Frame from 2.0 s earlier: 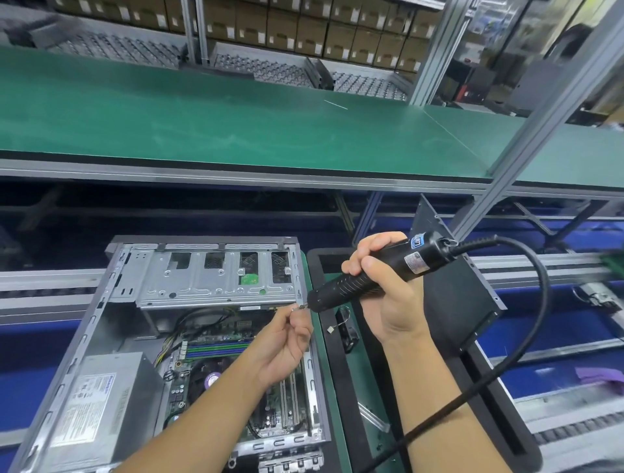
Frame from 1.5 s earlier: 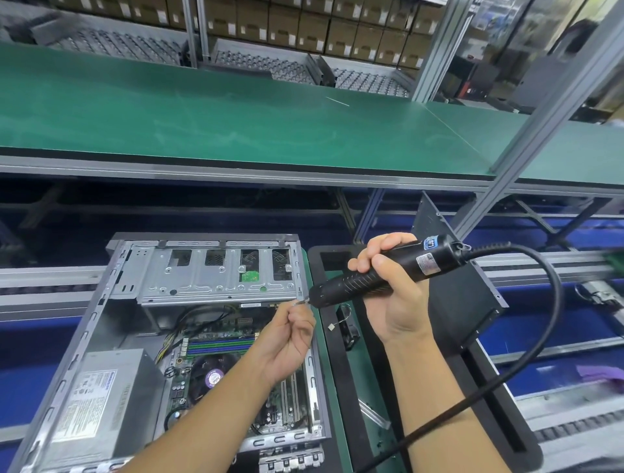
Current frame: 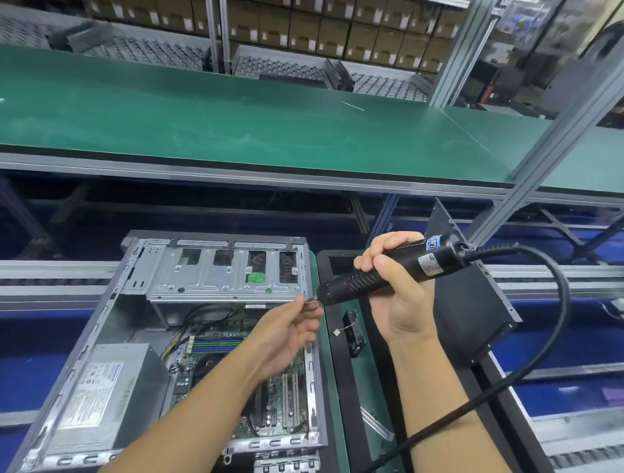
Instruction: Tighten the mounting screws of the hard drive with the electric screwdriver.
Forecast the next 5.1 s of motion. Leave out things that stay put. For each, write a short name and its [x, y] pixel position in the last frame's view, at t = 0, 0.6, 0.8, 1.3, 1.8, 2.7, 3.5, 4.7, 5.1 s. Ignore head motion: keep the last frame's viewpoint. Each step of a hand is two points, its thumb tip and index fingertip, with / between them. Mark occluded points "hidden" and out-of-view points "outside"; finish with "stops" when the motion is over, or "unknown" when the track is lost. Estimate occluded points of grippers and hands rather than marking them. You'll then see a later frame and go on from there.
black corded electric screwdriver: [392, 269] [352, 208] [341, 203] [322, 205] [319, 212] [312, 211] [308, 213] [344, 212] [401, 241]
left hand: [303, 295]/[319, 308] [281, 283]/[273, 306] [291, 292]/[285, 302] [289, 296]/[284, 307] [289, 297]/[286, 307] [291, 295]/[287, 306] [291, 295]/[285, 306] [286, 301]/[262, 309] [281, 299]/[278, 326]
right hand: [366, 260]/[381, 247] [327, 206]/[336, 191] [319, 200]/[325, 186] [302, 203]/[304, 191] [298, 211]/[300, 199] [291, 207]/[292, 199] [285, 209]/[288, 202] [321, 207]/[325, 198] [373, 234]/[385, 222]

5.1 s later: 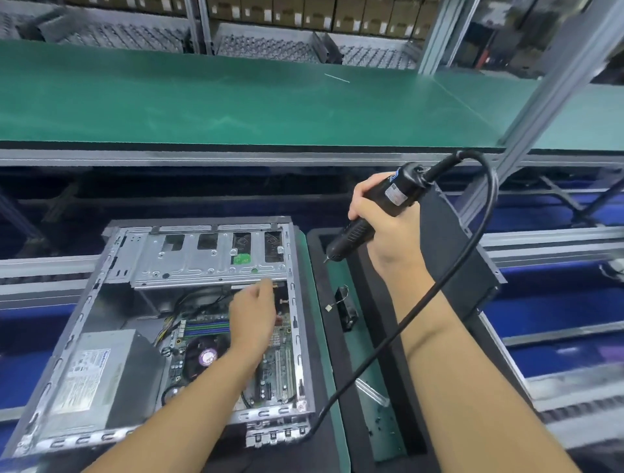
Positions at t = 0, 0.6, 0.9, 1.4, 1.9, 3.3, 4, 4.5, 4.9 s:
black corded electric screwdriver: [378, 211] [469, 307] [478, 333] [489, 344] [496, 345] [308, 236] [311, 258] [330, 252] [323, 251]
small screw: hidden hidden hidden hidden hidden [250, 280] [249, 299] [255, 291] [255, 290]
left hand: [266, 278]/[263, 304] [388, 370]/[392, 373] [378, 406]/[381, 408] [383, 422]/[381, 419] [392, 409]/[389, 412] [241, 290]/[254, 282] [238, 297]/[255, 300] [248, 292]/[263, 295] [254, 303]/[261, 290]
right hand: [350, 205]/[360, 191] [439, 294]/[453, 288] [452, 322]/[460, 315] [462, 333]/[473, 328] [470, 334]/[482, 326] [288, 216]/[296, 210] [293, 236]/[299, 230] [314, 230]/[324, 221] [304, 230]/[314, 222]

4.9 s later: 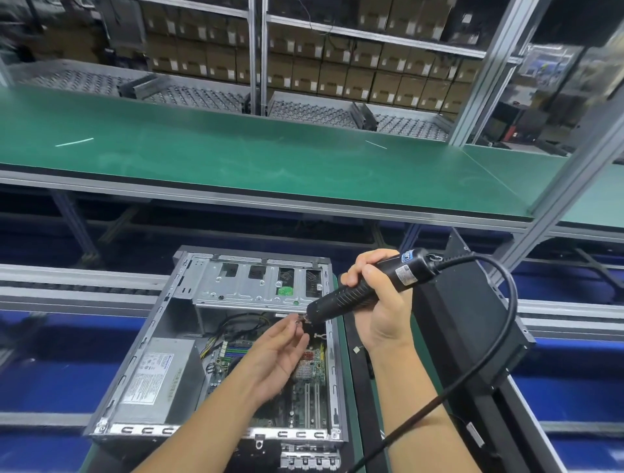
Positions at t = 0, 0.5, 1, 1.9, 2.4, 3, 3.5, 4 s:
black corded electric screwdriver: [371, 287] [364, 282] [376, 278] [351, 246] [348, 249] [338, 247] stops
left hand: [298, 330]/[304, 319] [294, 326]/[297, 316] [303, 316]/[306, 310] [316, 307]/[311, 319] stops
right hand: [356, 268]/[366, 262] [352, 262]/[362, 256] [362, 259]/[372, 254] [334, 235]/[337, 229] [331, 241]/[332, 236] [321, 239]/[322, 240] [317, 236]/[315, 236] [316, 236]/[315, 241]

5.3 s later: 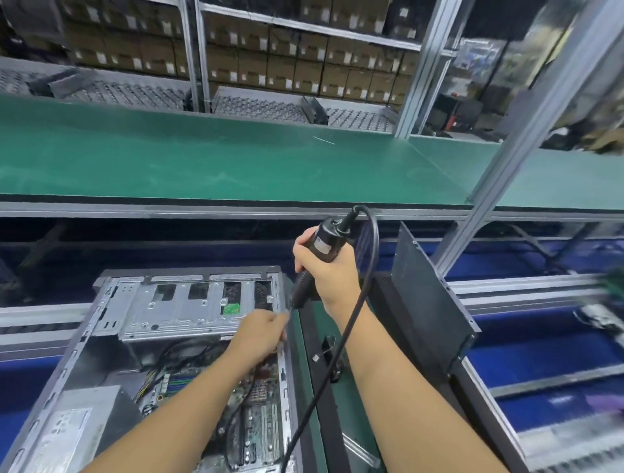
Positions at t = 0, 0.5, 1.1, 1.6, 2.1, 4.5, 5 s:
black corded electric screwdriver: [318, 261] [439, 332] [451, 379] [451, 395] [447, 394] [442, 399] [448, 404]
left hand: [285, 309]/[280, 340] [366, 381]/[365, 391] [353, 461]/[358, 462] outside outside unknown
right hand: [295, 249]/[297, 248] [413, 312]/[420, 307] [426, 368]/[438, 368] [430, 380]/[439, 381] [424, 377]/[429, 374] [418, 384]/[424, 378] [424, 390]/[429, 383]

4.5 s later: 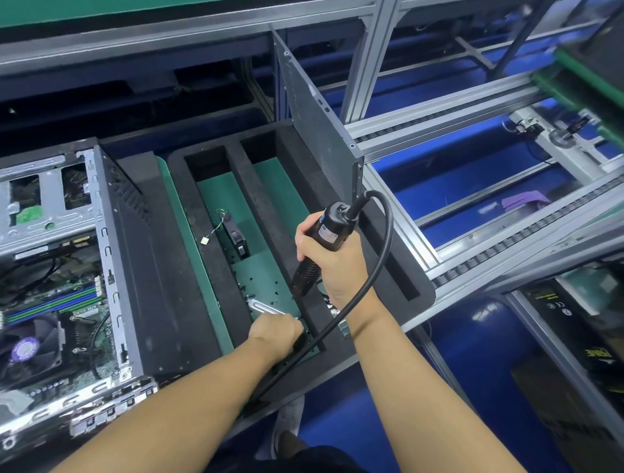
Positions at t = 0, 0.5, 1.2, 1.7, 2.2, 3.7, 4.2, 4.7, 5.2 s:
black corded electric screwdriver: [323, 247] [330, 250] [332, 250] [332, 251] [304, 206] outside [19, 130] [12, 104] outside
small screw: hidden hidden hidden hidden hidden [14, 249] [56, 236] outside outside
right hand: [296, 238]/[299, 230] [304, 243]/[306, 234] [306, 243]/[309, 234] [306, 241]/[310, 233] [279, 196]/[285, 185] outside outside outside outside

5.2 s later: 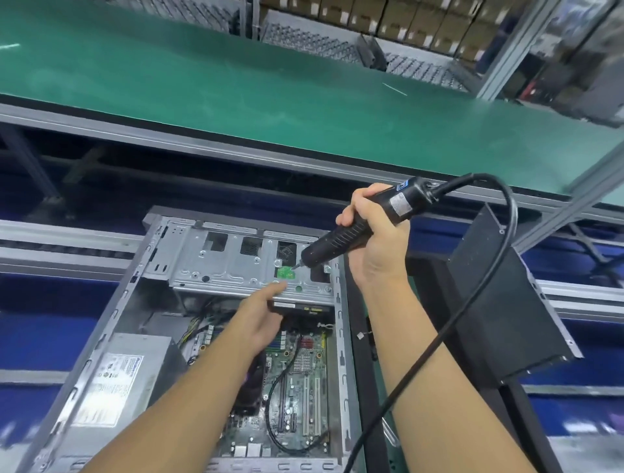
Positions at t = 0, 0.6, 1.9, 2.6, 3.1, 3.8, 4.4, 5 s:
black corded electric screwdriver: [368, 222] [338, 208] [297, 195] [292, 196] [301, 177] [302, 198] [294, 197] [331, 193]
small screw: [294, 267] [275, 256] hidden hidden hidden hidden hidden hidden
left hand: [290, 287]/[293, 286] [290, 285]/[288, 286] [293, 290]/[293, 288] [292, 288]/[295, 288] [292, 288]/[295, 288] [293, 288]/[294, 287] [293, 289]/[294, 287] [288, 281]/[275, 293]
right hand: [350, 200]/[363, 194] [322, 189]/[332, 183] [275, 187]/[276, 182] [267, 188]/[268, 181] [275, 170]/[279, 161] [281, 188]/[283, 182] [270, 190]/[272, 189] [304, 184]/[311, 174]

